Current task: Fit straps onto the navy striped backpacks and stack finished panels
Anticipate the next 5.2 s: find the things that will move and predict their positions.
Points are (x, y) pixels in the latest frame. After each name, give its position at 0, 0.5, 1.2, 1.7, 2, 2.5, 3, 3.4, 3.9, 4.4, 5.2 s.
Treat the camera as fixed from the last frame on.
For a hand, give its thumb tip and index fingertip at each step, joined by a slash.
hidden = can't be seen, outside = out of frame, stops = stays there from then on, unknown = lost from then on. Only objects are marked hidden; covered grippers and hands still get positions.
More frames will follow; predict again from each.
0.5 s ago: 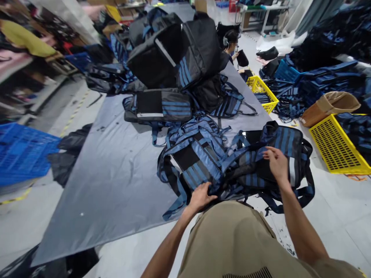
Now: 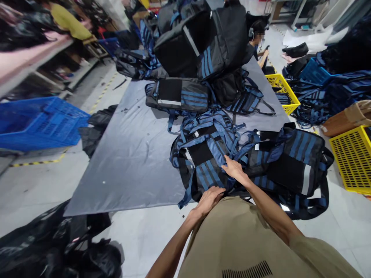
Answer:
navy striped backpack panel: (206, 164) (202, 171) (211, 169) (208, 170) (204, 176) (225, 164) (299, 163) (327, 173) (299, 173) (303, 175) (303, 175)
navy striped backpack panel: hidden hidden (211, 137) (211, 137) (211, 137) (211, 137) (211, 137) (211, 137) (209, 148) (231, 164) (204, 159)
left hand: (223, 194)/(227, 193) (188, 176)/(184, 174) (226, 194)/(232, 188) (200, 164)/(204, 168) (222, 176)/(211, 193) (223, 174)/(224, 175) (241, 165)/(234, 165) (234, 161)/(229, 145) (206, 174)/(213, 168) (213, 151)/(213, 153) (193, 141)/(195, 148)
right hand: (223, 166)/(225, 156) (224, 167)/(224, 159) (221, 149)/(220, 150) (222, 170)/(222, 178) (220, 172)/(215, 162) (232, 177)/(223, 165) (281, 147)/(280, 160) (345, 164)/(336, 173) (328, 173)/(328, 171) (238, 175)/(234, 164) (206, 156)/(203, 147)

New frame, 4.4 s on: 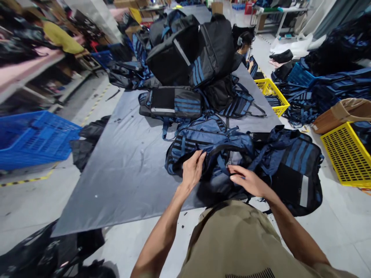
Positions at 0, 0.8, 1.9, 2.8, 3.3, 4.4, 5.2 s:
navy striped backpack panel: (223, 166) (196, 163) (248, 155) (289, 165) (288, 162) (288, 162) hidden
navy striped backpack panel: (194, 141) (194, 141) (194, 141) (199, 150) (196, 152) (199, 162) (265, 160)
left hand: (205, 155)/(206, 156) (184, 146)/(187, 153) (133, 151)/(134, 159) (198, 166)/(198, 169) (197, 160)/(194, 167) (199, 157)/(205, 156) (156, 148)/(157, 146)
right hand: (231, 177)/(227, 166) (199, 160)/(196, 152) (267, 141)/(266, 150) (317, 166)/(315, 163) (242, 156)/(240, 153) (203, 154)/(198, 155) unknown

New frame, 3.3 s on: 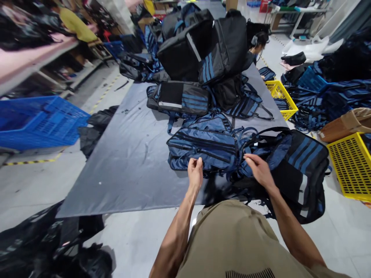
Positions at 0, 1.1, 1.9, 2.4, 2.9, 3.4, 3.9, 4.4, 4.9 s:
navy striped backpack panel: (203, 151) (207, 162) (273, 164) (296, 169) (293, 169) (290, 169) stops
navy striped backpack panel: hidden (184, 151) (184, 151) (184, 151) (198, 153) (185, 154) (187, 158) (209, 157) (214, 171)
left hand: (202, 157)/(198, 165) (205, 156)/(210, 155) (164, 142)/(164, 140) (195, 143)/(193, 133) (198, 163)/(191, 171) (182, 153)/(179, 160) (187, 156)/(174, 153) (198, 164)/(204, 157) (197, 154)/(199, 158)
right hand: (248, 158)/(245, 155) (209, 152)/(204, 153) unknown

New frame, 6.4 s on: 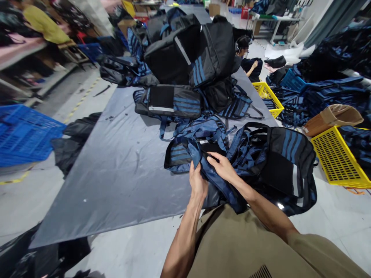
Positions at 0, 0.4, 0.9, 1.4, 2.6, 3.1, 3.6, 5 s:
navy striped backpack panel: (212, 171) (211, 170) (227, 170) (285, 156) (290, 163) stops
navy striped backpack panel: (181, 156) (181, 156) (181, 156) (181, 156) (198, 155) (208, 178) (208, 177) (205, 170)
left hand: (201, 161)/(199, 156) (204, 161)/(202, 156) (204, 158)/(199, 158) (194, 156)/(189, 148) (187, 167)/(189, 163) (195, 175)/(205, 180) (176, 163)/(187, 168) (198, 161)/(199, 159)
right hand: (208, 158)/(204, 154) (216, 170)/(210, 158) (239, 152)/(239, 157) (307, 144)/(306, 154) (208, 171)/(205, 164) (217, 170)/(214, 169) (233, 175)/(230, 181) (221, 179)/(212, 170)

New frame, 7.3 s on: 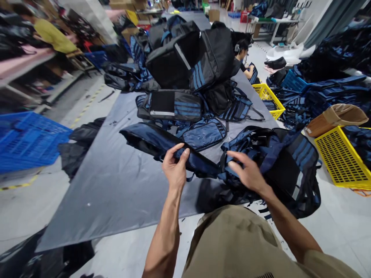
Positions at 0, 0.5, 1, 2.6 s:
navy striped backpack panel: (171, 148) (162, 169) (163, 174) (270, 130)
left hand: (188, 150)/(181, 145) (187, 169)/(172, 157) (185, 172)/(172, 161) (151, 168)/(140, 156)
right hand: (230, 163)/(228, 153) (190, 167)/(185, 160) (193, 170)/(186, 165) (306, 125)/(301, 137)

